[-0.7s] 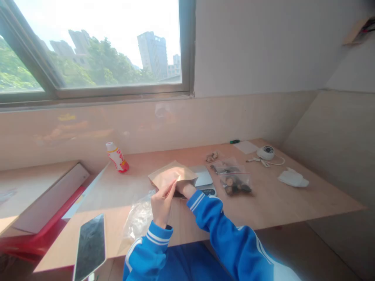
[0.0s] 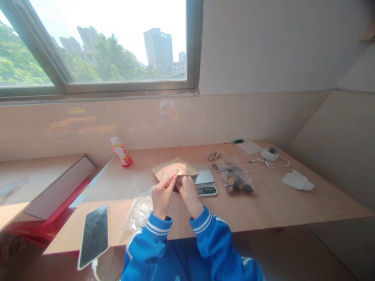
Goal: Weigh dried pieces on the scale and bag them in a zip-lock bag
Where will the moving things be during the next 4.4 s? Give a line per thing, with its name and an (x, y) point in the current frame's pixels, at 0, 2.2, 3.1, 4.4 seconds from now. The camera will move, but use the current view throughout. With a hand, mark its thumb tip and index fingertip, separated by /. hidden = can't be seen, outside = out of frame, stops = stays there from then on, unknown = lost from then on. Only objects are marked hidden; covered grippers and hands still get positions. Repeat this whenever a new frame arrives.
left hand: (175, 179)/(176, 174) (170, 177)/(170, 173) (163, 170)/(163, 167) (164, 179)/(164, 176)

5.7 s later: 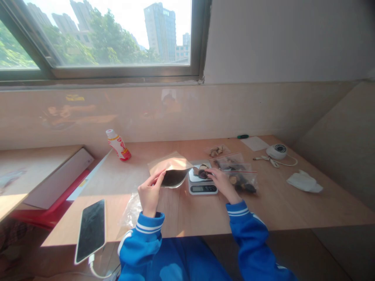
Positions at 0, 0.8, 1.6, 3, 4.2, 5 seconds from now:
right hand: (210, 173)/(204, 170) (204, 177)/(200, 171) (214, 175)/(210, 171) (168, 186)/(164, 183) (198, 162)/(197, 161) (199, 159)/(196, 160)

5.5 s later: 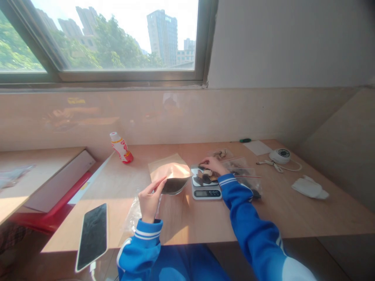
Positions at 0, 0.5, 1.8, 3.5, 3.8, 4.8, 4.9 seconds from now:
brown kraft paper pouch: (170, 173) (170, 173) (169, 170) (174, 173) (175, 173) (163, 178) (163, 178)
left hand: (165, 182)/(164, 177) (165, 181)/(164, 177) (165, 179)/(166, 177) (168, 185)/(169, 181) (168, 183)/(168, 180) (147, 183)/(148, 180) (148, 183)/(148, 180)
right hand: (201, 166)/(200, 165) (206, 158)/(205, 158) (230, 188)/(230, 189) unknown

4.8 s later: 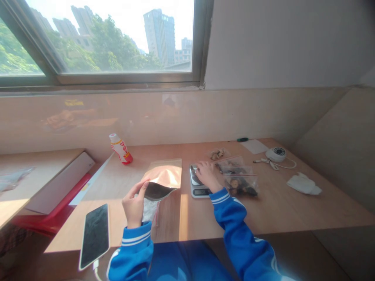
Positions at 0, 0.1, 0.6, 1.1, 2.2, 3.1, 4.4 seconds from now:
brown kraft paper pouch: (162, 178) (163, 178) (163, 177) (164, 177) (168, 172) (168, 163) (168, 163)
clear zip-lock bag: (148, 212) (148, 212) (148, 212) (148, 212) (148, 212) (149, 211) (192, 197)
left hand: (147, 183)/(148, 180) (148, 183)/(148, 180) (150, 183)/(150, 181) (152, 183)/(152, 180) (161, 182)/(161, 179) (159, 210)/(162, 207) (175, 198)/(171, 194)
right hand: (197, 169)/(195, 166) (201, 167)/(198, 163) (210, 164)/(208, 162) (211, 162)/(209, 161) (170, 201)/(163, 191) (179, 222)/(174, 222) (204, 180)/(215, 173)

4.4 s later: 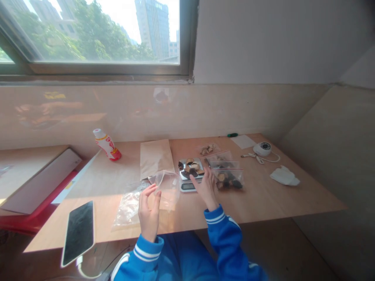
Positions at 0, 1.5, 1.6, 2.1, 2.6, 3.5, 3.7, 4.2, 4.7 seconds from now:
clear zip-lock bag: (165, 191) (179, 189) (178, 189) (175, 190) (171, 191) (170, 192) (169, 193) (156, 196) (159, 195)
bunch of dried brown slices: (190, 168) (186, 169) (188, 166) (190, 167) (191, 167) (175, 183) (174, 193) (166, 199) (168, 197)
left hand: (160, 193)/(157, 189) (175, 188)/(172, 182) (174, 189)/(171, 183) (171, 188)/(168, 184) (168, 191)/(164, 187) (167, 192)/(164, 186) (166, 193)/(163, 187) (157, 194)/(154, 189) (159, 194)/(156, 189)
right hand: (192, 175)/(203, 167) (182, 177)/(184, 168) (186, 173)/(183, 168) (192, 175)/(191, 164) (195, 170)/(192, 166) (177, 183)/(175, 184) (179, 180)/(178, 193) (185, 171)/(183, 162) (191, 166)/(190, 161)

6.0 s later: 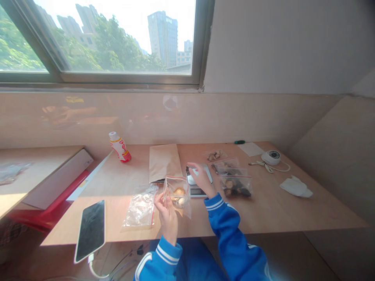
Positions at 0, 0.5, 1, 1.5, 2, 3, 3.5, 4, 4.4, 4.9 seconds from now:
clear zip-lock bag: (177, 196) (182, 193) (176, 193) (191, 187) (194, 193) (195, 195) (195, 192) (196, 194) (196, 195) (198, 197)
bunch of dried brown slices: (179, 197) (184, 194) (179, 196) (194, 190) (197, 196) (196, 197) (198, 193) (198, 196) (199, 197) (202, 199)
left hand: (167, 197)/(164, 194) (173, 192)/(171, 189) (168, 195)/(165, 192) (175, 187)/(171, 180) (176, 187)/(180, 188) (173, 185)/(175, 185) (174, 185)/(177, 184) (176, 188)/(175, 189) (175, 189)/(174, 189) (178, 189)/(177, 189)
right hand: (190, 170)/(186, 165) (197, 165)/(195, 161) (190, 192)/(192, 177) (207, 181)/(201, 180) (210, 180)/(205, 182) (210, 185)/(207, 185) (215, 182)/(211, 183) (215, 185)/(213, 185) (218, 185)/(215, 185) (221, 186)/(220, 187)

